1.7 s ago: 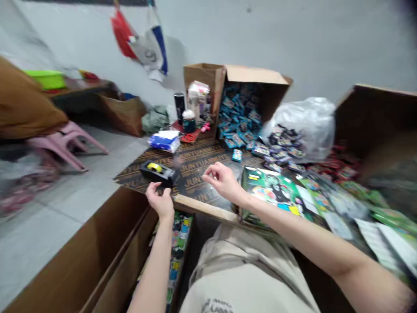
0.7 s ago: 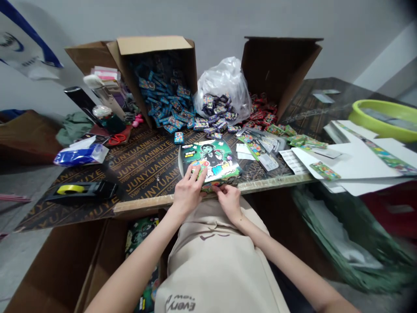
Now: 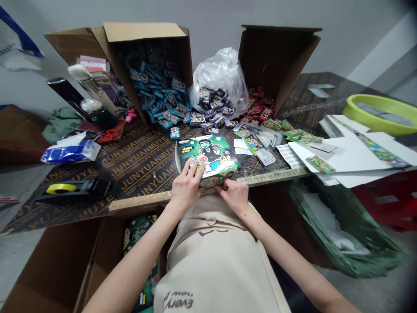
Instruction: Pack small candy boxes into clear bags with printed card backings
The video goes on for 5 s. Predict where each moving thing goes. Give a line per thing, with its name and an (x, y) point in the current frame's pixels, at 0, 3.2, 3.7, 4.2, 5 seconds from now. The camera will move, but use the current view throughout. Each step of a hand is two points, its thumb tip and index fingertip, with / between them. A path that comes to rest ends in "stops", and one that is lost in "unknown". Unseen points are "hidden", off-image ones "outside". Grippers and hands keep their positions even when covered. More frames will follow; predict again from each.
clear bag with printed card: hidden (263, 134) (263, 134) (258, 135) (268, 150)
stack of clear bags with printed cards: hidden (264, 136) (264, 136) (260, 136) (272, 149)
stack of flat white cartons: (360, 155) (348, 148) (346, 150) (351, 149) (351, 149)
right hand: (218, 185)/(226, 190) (358, 161)/(366, 165) (349, 158)/(362, 162) (258, 153)/(267, 135) (272, 150)/(270, 142)

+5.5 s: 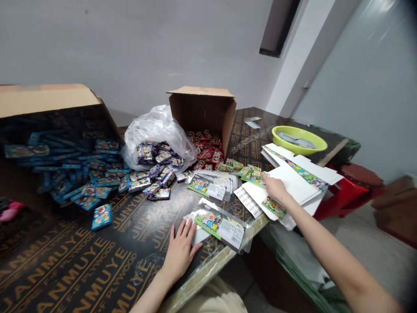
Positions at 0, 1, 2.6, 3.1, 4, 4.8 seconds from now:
clear bag with printed card: (220, 225) outside hidden outside outside (144, 263)
stack of flat white cartons: (296, 183) (296, 183) (291, 194) (260, 230) stops
right hand: (269, 184)/(262, 175) (148, 309)/(162, 267) (296, 201)/(328, 196) (152, 292)/(163, 272) (127, 294)/(139, 281) (154, 271)/(150, 259)

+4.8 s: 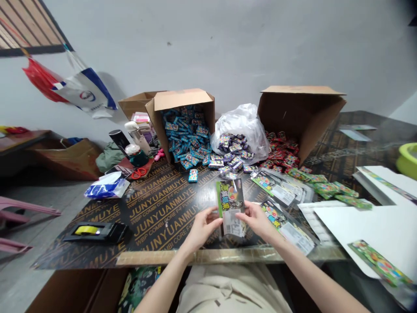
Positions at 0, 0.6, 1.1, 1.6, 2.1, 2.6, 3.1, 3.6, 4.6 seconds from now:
clear bag with printed card: (231, 207) (234, 219) (235, 224) (237, 225) (233, 220) (186, 219) (179, 215) (189, 218) (199, 216)
blue candy box: (193, 175) (193, 175) (193, 175) (193, 175) (193, 175) (193, 176) (194, 206) (222, 210) hidden
left hand: (224, 219)/(225, 209) (229, 213)/(229, 204) (228, 216)/(232, 209) (234, 212)/(236, 214) (221, 209)/(224, 209) (167, 219)/(165, 218) unknown
right hand: (235, 216)/(231, 209) (243, 192)/(236, 193) (239, 210)/(235, 203) (242, 211)/(236, 207) (246, 217)/(245, 194) (195, 187)/(192, 169) (196, 218)/(193, 185) (224, 220)/(220, 198) (228, 184)/(229, 171)

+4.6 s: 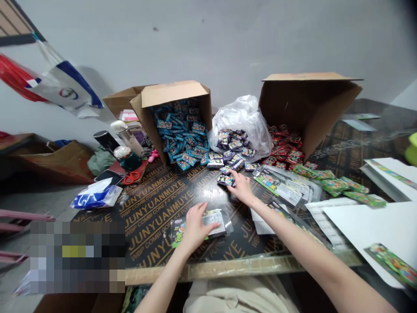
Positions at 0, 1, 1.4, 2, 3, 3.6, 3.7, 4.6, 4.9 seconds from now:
clear bag with printed card: (199, 226) (204, 227) (206, 223) (211, 221) (205, 228) (205, 228) (205, 228) (205, 228) (215, 222)
purple candy box: (225, 181) (233, 224) hidden hidden hidden hidden hidden hidden hidden
red candy box: hidden hidden hidden hidden (228, 219) (232, 209) (237, 209) (233, 234) (245, 207)
left hand: (218, 223)/(211, 203) (215, 243)/(209, 202) (220, 231)/(209, 195) (230, 227)/(234, 209) (226, 203)/(215, 192) (231, 216)/(221, 203) (231, 217)/(222, 202) (230, 217)/(220, 198) (226, 238)/(220, 201)
right hand: (229, 186)/(230, 172) (236, 241)/(231, 205) (235, 222)/(234, 198) (287, 159)/(294, 144) (238, 239)/(233, 198) (236, 227)/(238, 192) (239, 224)/(239, 195) (243, 249)/(236, 212) (247, 222)/(244, 199)

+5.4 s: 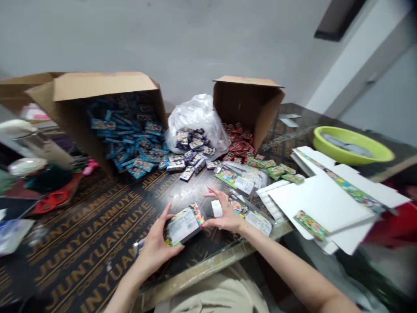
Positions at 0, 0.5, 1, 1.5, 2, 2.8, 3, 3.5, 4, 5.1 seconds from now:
clear bag with printed card: (173, 232) (180, 233) (173, 235) (169, 240) (180, 234) (190, 243) (189, 247) (194, 246) (195, 253) (201, 251)
white label sheets: (217, 209) (217, 209) (217, 209) (217, 209) (217, 209) (217, 209) (217, 209) (217, 209) (217, 209) (226, 215)
green candy box: hidden (255, 160) (218, 196) (206, 215) (207, 221) hidden hidden hidden hidden hidden
left hand: (180, 243)/(172, 205) (190, 240)/(197, 211) (207, 228)/(205, 206) (198, 232)/(194, 216) (185, 248)/(182, 208) (173, 218)/(186, 214) (175, 213)/(182, 212) (183, 215)/(184, 207) (191, 216)/(186, 213) (193, 217)/(201, 212)
right hand: (205, 232)/(205, 194) (254, 162)/(256, 153) (227, 199)/(219, 199) (211, 229)/(207, 202) (211, 239)/(204, 202) (193, 199)/(197, 190) (199, 200)/(202, 188) (201, 205)/(200, 198) (201, 208)/(199, 206) (222, 202)/(222, 204)

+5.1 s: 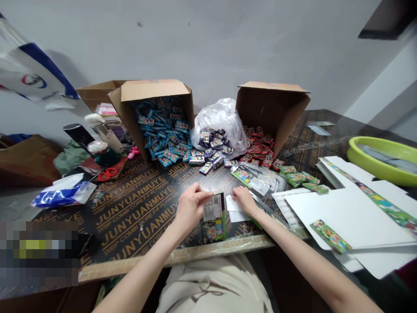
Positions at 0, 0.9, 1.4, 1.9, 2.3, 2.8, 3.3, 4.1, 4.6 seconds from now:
clear bag with printed card: (214, 217) (212, 220) (210, 217) (185, 210) (188, 207) (202, 219) (203, 220) (200, 223) (199, 222)
white label sheets: (237, 209) (235, 213) (235, 213) (237, 212) (237, 210) (227, 217) stops
left hand: (208, 196)/(215, 195) (205, 201)/(206, 204) (203, 196)/(206, 193) (199, 234)/(208, 212) (200, 199)/(204, 188) (198, 201)/(200, 194) (202, 202)/(199, 203) (196, 207)/(196, 207) (200, 205)/(196, 206)
right hand: (234, 196)/(234, 198) (208, 194)/(205, 181) (218, 184)/(216, 175) (229, 198)/(229, 199) (229, 193)/(228, 188) (210, 194)/(211, 182) (210, 197)/(212, 185) (197, 198)/(201, 201) (195, 197)/(202, 200)

